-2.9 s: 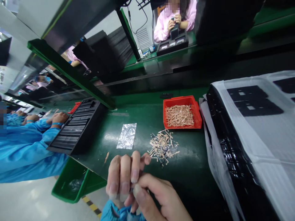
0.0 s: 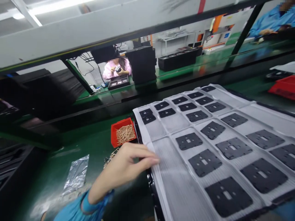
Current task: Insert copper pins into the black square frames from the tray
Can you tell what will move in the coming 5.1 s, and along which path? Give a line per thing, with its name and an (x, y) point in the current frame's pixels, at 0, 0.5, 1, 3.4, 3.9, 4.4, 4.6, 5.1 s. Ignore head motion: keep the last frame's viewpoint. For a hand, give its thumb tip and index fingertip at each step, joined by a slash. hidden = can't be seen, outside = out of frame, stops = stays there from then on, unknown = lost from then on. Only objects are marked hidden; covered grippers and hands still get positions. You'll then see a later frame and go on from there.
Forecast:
black square frame: (189, 141) (188, 138) (85, 188) (88, 210) (86, 207) (83, 206) (82, 204) (81, 202)
left hand: (159, 158)/(162, 163) (186, 141)/(176, 140) (86, 189)/(81, 181) (80, 210)/(87, 209) (81, 201)/(90, 200) (80, 203)/(87, 202) (81, 202)/(87, 202) (76, 200)/(81, 202)

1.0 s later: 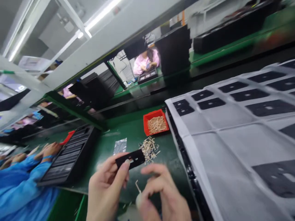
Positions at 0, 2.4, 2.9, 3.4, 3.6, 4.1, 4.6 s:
black square frame: (130, 160) (134, 178) (132, 175) (129, 173) (128, 172) (127, 170) (125, 169)
left hand: (131, 162)/(126, 155) (128, 176)/(131, 177) (127, 169)/(133, 171) (126, 171)/(130, 171) (127, 170)/(130, 172) (123, 167)/(126, 170) (115, 164)/(125, 166)
right hand: (140, 189)/(142, 193) (140, 174)/(138, 178) (140, 171)/(138, 175) (137, 172)/(133, 174) (135, 171)/(131, 174) (134, 171)/(130, 171) (137, 164)/(138, 175)

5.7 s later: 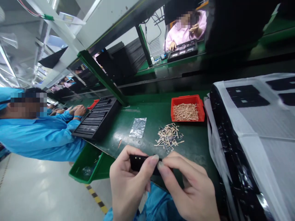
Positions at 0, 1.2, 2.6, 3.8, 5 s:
black square frame: (145, 164) (152, 164) (163, 203) (153, 160) (169, 172)
left hand: (154, 151)/(144, 161) (147, 163)/(157, 165) unknown
right hand: (161, 166)/(160, 177) (164, 159)/(163, 169) (190, 197)/(176, 193) (173, 162)/(168, 171) (181, 170)/(179, 186)

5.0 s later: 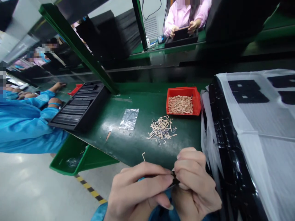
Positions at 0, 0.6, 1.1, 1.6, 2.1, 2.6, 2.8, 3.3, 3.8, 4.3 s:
black square frame: (170, 181) (156, 167) hidden (160, 79) (162, 85) stops
thin copper pin strip: (144, 157) (144, 157) (144, 157) (144, 157) (144, 157) (143, 165) (143, 164) (140, 161) (135, 165) (126, 143)
left hand: (168, 196)/(176, 186) (151, 163)/(165, 161) (125, 166)/(133, 163) (164, 70)/(160, 68) (145, 121)/(144, 117) (148, 161)/(147, 158) (149, 161)/(148, 157) (141, 153)/(141, 158) (137, 156)/(139, 164) (114, 136)/(120, 140)
right hand: (178, 170)/(177, 190) (173, 150)/(167, 160) (162, 175)/(157, 143) (145, 153)/(141, 154) outside outside outside (148, 160)/(144, 165) (143, 165)/(140, 172) (148, 148)/(142, 152)

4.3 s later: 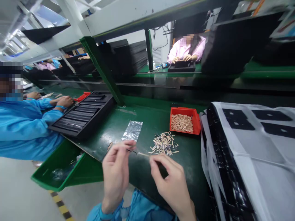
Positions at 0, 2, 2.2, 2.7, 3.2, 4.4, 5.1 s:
black square frame: (235, 114) (214, 93) (171, 129) (149, 155) (147, 153) (144, 156) (147, 157)
thin copper pin strip: (140, 153) hidden hidden (155, 142) (144, 131) (144, 133) (149, 132)
left hand: (125, 146)/(132, 151) (236, 98)/(228, 93) (190, 133)/(187, 133) (152, 154)/(152, 154) (145, 155)/(148, 146) (141, 158)/(147, 150) (146, 156)/(151, 149)
right hand: (155, 161)/(150, 165) (185, 214)/(187, 218) (183, 188)/(183, 194) (154, 150)/(154, 156) (150, 148)/(151, 155) (147, 151)/(148, 155) (150, 151)/(150, 153)

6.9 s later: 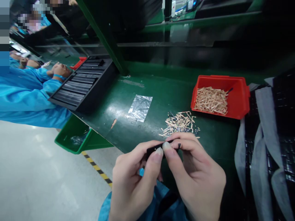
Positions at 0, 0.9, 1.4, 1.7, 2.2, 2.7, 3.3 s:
black square frame: (159, 149) (157, 164) (163, 166) (162, 166) (156, 172) (156, 182) (148, 172)
thin copper pin strip: (177, 146) (162, 155) (170, 154) (168, 154) (165, 162) hidden hidden
left hand: (157, 151)/(169, 143) (138, 149)/(151, 159) (135, 154)/(162, 158) (137, 151)/(160, 159) (151, 153)/(152, 165) (155, 165)/(156, 175) (149, 154)/(151, 156)
right hand: (166, 147)/(168, 153) (178, 162)/(178, 176) (185, 160)/(183, 175) (184, 161)/(184, 177) (180, 171)/(183, 189) (182, 179)/(186, 200) (172, 169)/(169, 184)

